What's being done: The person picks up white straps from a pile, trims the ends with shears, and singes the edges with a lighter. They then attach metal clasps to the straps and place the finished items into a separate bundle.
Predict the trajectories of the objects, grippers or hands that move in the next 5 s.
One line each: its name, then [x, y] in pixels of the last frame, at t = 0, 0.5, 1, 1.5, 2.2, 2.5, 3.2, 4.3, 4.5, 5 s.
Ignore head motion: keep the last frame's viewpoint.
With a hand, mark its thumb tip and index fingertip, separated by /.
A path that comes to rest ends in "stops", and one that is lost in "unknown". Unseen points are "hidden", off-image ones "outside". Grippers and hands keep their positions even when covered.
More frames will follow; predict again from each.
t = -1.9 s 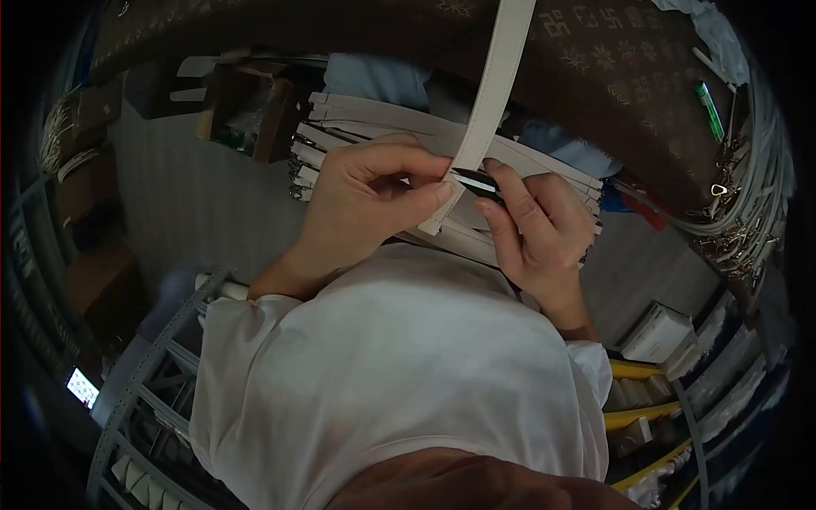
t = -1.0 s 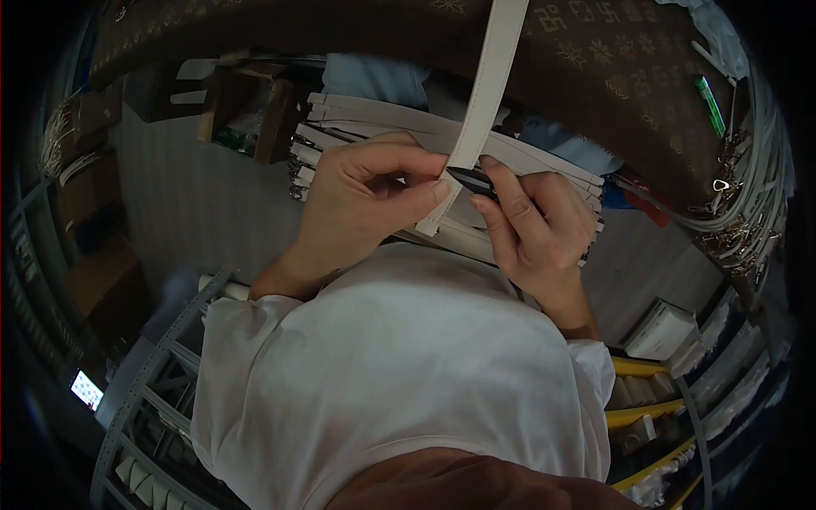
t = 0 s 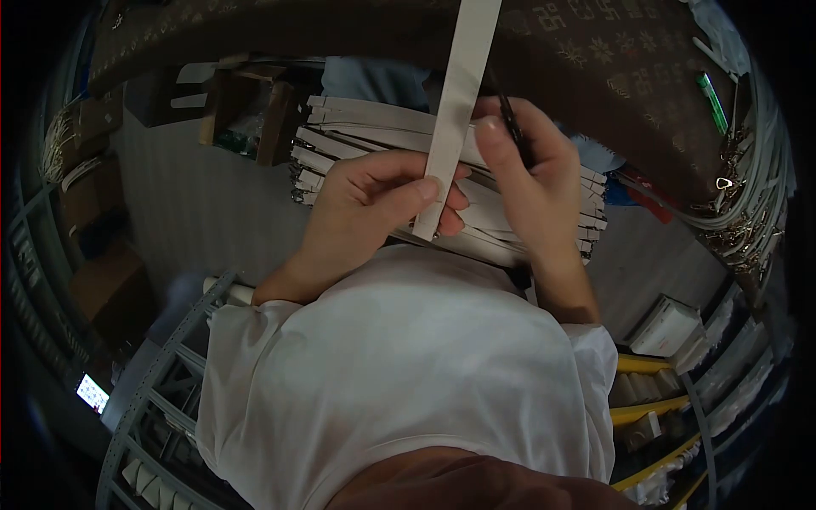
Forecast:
black thread snips: [510, 121] [482, 186] [484, 184] [499, 167] [767, 150] [623, 268] [571, 195] [540, 86] [545, 136] [483, 163]
white strap with clasp: [468, 64] [464, 68] [470, 65] [467, 60] [496, 132] [456, 239] hidden hidden hidden hidden
left hand: [429, 185]/[458, 174] [430, 180]/[448, 171] [434, 180]/[454, 175] [430, 177]/[451, 169] [288, 214]/[292, 205] [311, 220]/[316, 202] outside [437, 187]/[451, 154] stops
right hand: [470, 129]/[465, 133] [481, 208]/[492, 163] [482, 210]/[495, 163] [478, 194]/[492, 152] [737, 112]/[725, 99] [613, 261]/[598, 278] [541, 187]/[539, 185] [494, 79]/[486, 83] [526, 133]/[541, 101] [485, 186]/[497, 142]

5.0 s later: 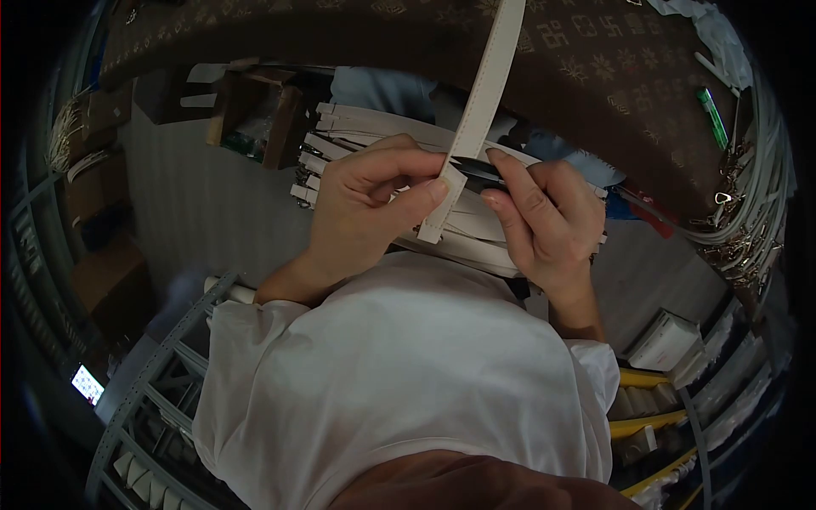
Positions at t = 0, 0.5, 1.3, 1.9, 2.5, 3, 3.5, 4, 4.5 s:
black thread snips: [485, 176] [483, 174] [514, 88] [723, 110] [621, 270] [553, 192] [508, 109] [534, 82] [505, 143]
white strap with clasp: [493, 74] [496, 75] [493, 28] [506, 95] [467, 162] hidden hidden hidden hidden
white strap with clasp: hidden hidden hidden hidden hidden hidden [508, 18] [514, 33] [515, 45]
left hand: [437, 193]/[454, 165] [438, 193]/[451, 169] [417, 219]/[432, 215] [283, 190]/[291, 189] [303, 80]/[304, 70] outside [428, 155]/[450, 133] [432, 174]/[452, 139] [438, 164]/[457, 122]
right hand: [486, 199]/[498, 157] [487, 195]/[499, 158] [446, 118]/[448, 111] [696, 77]/[686, 72] [606, 255]/[596, 266] [528, 193]/[529, 180] [441, 135]/[436, 127] [476, 90]/[461, 103] [507, 168]/[524, 125]

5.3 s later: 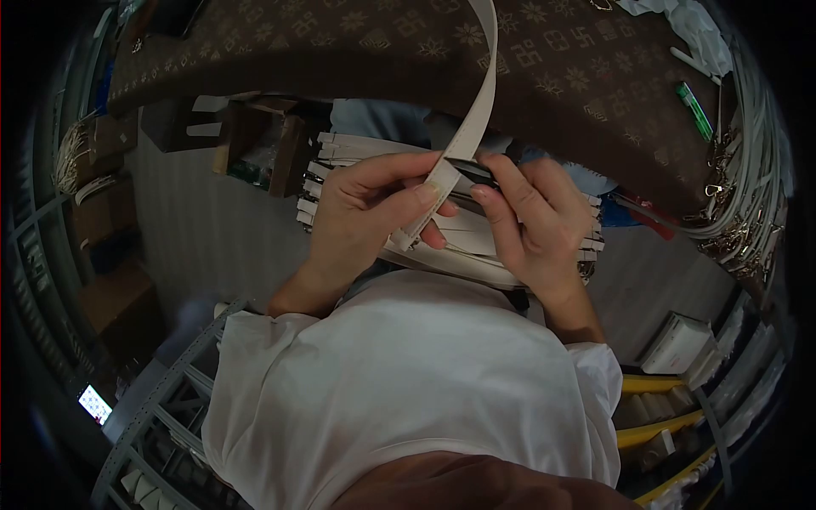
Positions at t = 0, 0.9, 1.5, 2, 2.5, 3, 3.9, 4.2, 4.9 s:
black thread snips: [477, 176] [500, 131] [475, 201] [473, 201] [516, 183] [576, 231] [628, 281] [673, 95] [611, 112]
white strap with clasp: [488, 79] [482, 89] [474, 96] [472, 99] [468, 97] [414, 69] [471, 184] hidden hidden
left hand: [426, 193]/[444, 157] [442, 214]/[448, 200] [434, 209]/[436, 190] [434, 209]/[436, 192] [431, 211]/[432, 191] [386, 264]/[384, 254] [316, 175]/[325, 152] outside [532, 67]/[545, 67]
right hand: [480, 191]/[490, 158] [472, 145]/[483, 141] [475, 226]/[486, 181] [472, 222]/[485, 183] [479, 201]/[498, 170] outside [615, 272]/[621, 261] [663, 84]/[664, 72] [587, 107]/[566, 91]

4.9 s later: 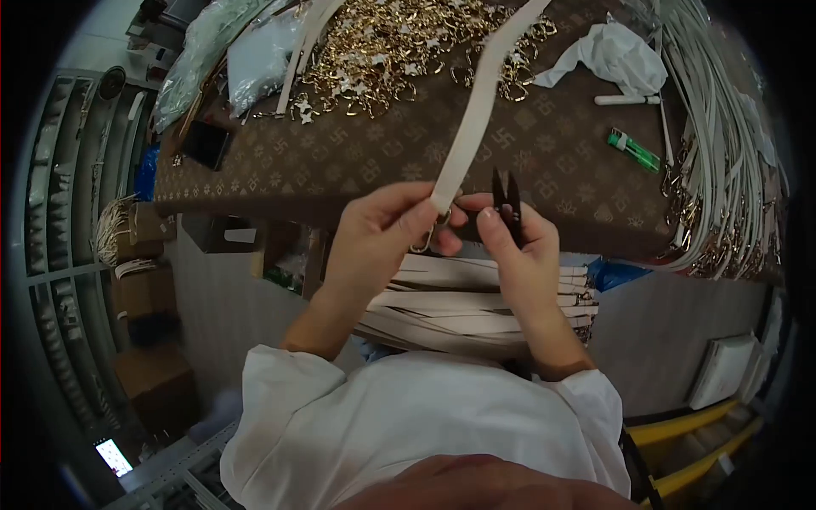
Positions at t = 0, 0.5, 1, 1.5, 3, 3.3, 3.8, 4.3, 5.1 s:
black thread snips: [507, 209] [505, 207] [520, 226] [434, 229] [425, 183] [420, 208] [411, 212] [412, 211] [441, 209]
white strap with clasp: [482, 96] [498, 156] [493, 166] [463, 160] [442, 146] [438, 159] [440, 158] [443, 156] [447, 169]
left hand: [428, 204]/[450, 193] [431, 282]/[448, 266] [435, 260]/[444, 237] [399, 253]/[408, 231] [381, 241]/[390, 223] [378, 241]/[390, 219] [378, 242]/[390, 220] [380, 240]/[391, 218] [399, 255]/[398, 235]
right hand: [480, 216]/[471, 205] [473, 219]/[460, 223] [499, 230]/[483, 228] [453, 243]/[429, 203] [433, 203]/[412, 168] [438, 223]/[411, 189] [433, 225]/[405, 195] [433, 225]/[409, 196] [413, 216]/[416, 220]

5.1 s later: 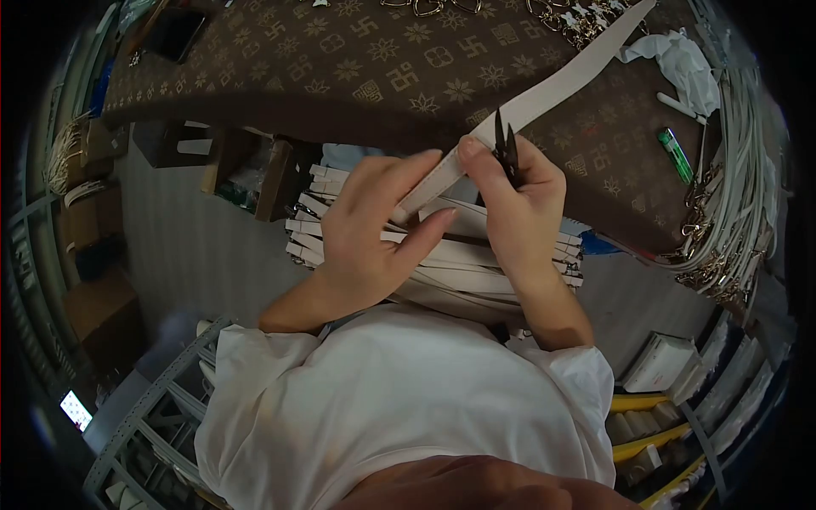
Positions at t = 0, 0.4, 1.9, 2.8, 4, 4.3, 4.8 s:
black thread snips: [506, 150] [496, 144] [485, 229] [497, 216] [512, 205] [535, 156] [514, 172]
white strap with clasp: [529, 105] [469, 105] [511, 126] [519, 127] [530, 130] [521, 126] [488, 132]
left hand: [438, 196]/[438, 169] [411, 203]/[432, 195] [446, 228]/[456, 213] [448, 227]/[459, 197] [455, 226]/[468, 209] [442, 232]/[454, 225] [425, 236]/[456, 250]
right hand: [468, 148]/[465, 154] [470, 149]/[471, 148] [483, 246]/[498, 211] [494, 236]/[513, 201] [482, 216]/[489, 189] [503, 159]/[484, 165] [458, 190]/[474, 207]

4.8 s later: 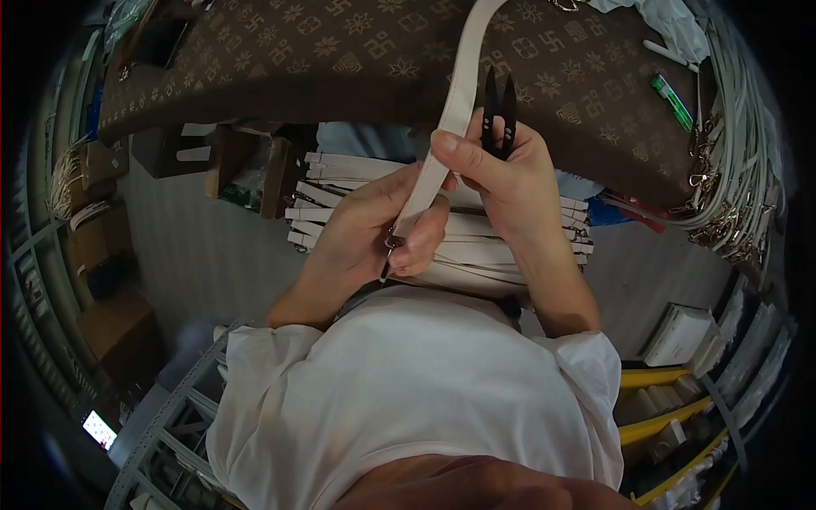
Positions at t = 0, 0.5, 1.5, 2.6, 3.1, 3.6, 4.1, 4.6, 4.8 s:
black thread snips: [498, 117] [484, 124] [614, 297] [564, 121] [532, 102] [526, 111] [522, 128] [529, 172] [521, 201]
white strap with clasp: [464, 79] [487, 66] [461, 279] hidden hidden hidden hidden hidden hidden
white strap with clasp: hidden hidden hidden [497, 7] [494, 73] [486, 95] [494, 110] [487, 107] [484, 109]
left hand: [412, 191]/[446, 201] [407, 197]/[432, 200] [308, 254]/[305, 241] [450, 81]/[465, 91] [419, 228]/[446, 225] [419, 196]/[445, 189] [417, 188]/[435, 180] stops
right hand: [441, 141]/[462, 159] [430, 150]/[443, 156] [612, 290]/[601, 303] [522, 119]/[510, 119] [472, 114]/[479, 133] [465, 120]/[472, 141] [472, 136]/[479, 162] [510, 183]/[514, 154] [492, 192]/[508, 150]

